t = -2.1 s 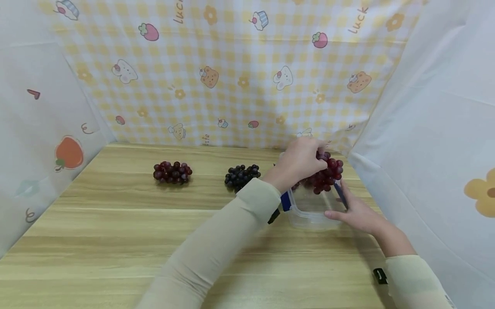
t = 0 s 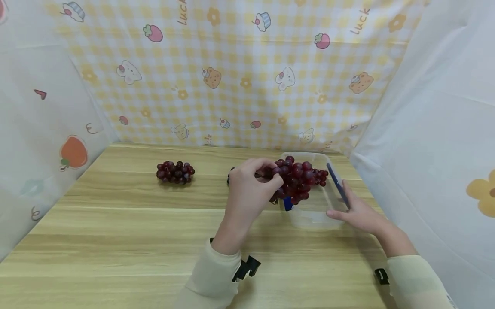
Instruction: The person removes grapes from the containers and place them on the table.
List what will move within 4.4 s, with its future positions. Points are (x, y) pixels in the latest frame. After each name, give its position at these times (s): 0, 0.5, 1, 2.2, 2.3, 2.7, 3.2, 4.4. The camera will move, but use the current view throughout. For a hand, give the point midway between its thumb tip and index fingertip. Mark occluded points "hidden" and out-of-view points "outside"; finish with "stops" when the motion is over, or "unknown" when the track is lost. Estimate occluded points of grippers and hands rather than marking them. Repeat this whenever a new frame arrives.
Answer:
large bunch of red grapes: (293, 180) (273, 179) (248, 176) (160, 177) (153, 181) (137, 193) (148, 206) (164, 207)
left hand: (276, 173) (258, 173) (230, 171) (130, 171) (122, 172) (116, 183) (136, 192) (163, 190)

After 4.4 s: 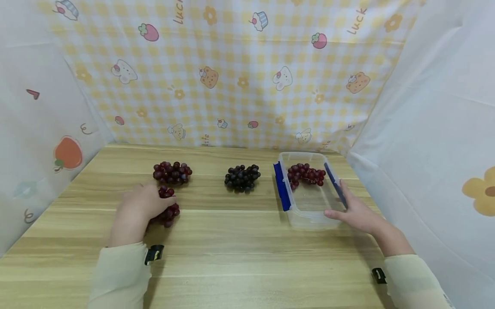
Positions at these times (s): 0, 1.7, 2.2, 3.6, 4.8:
large bunch of red grapes: (161, 209) (162, 214) (162, 215) (152, 215) (152, 215)
left hand: (160, 191) (157, 208) (161, 209) (256, 174) (317, 167)

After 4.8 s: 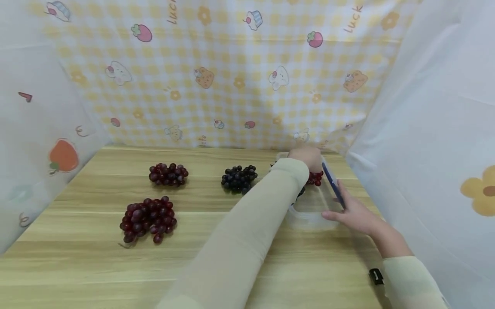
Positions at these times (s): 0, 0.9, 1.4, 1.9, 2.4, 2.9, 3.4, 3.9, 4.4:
smaller bunch of red grapes: (314, 179) (314, 179) (310, 180) (309, 181) (305, 176) (304, 171) (308, 158) (305, 148) (303, 144)
left hand: (314, 168) (299, 185) (298, 184) (295, 182) (301, 169) (301, 167) (306, 160) (300, 148) (294, 145)

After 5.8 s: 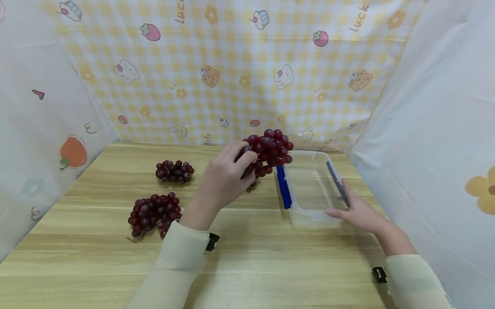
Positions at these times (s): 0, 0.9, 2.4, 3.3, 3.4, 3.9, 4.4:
smaller bunch of red grapes: (268, 151) (240, 179) (239, 217) (240, 221) (241, 222) (243, 223) (246, 222)
left hand: (250, 163) (224, 191) (228, 226) (234, 216) (236, 217) (243, 229) (251, 223)

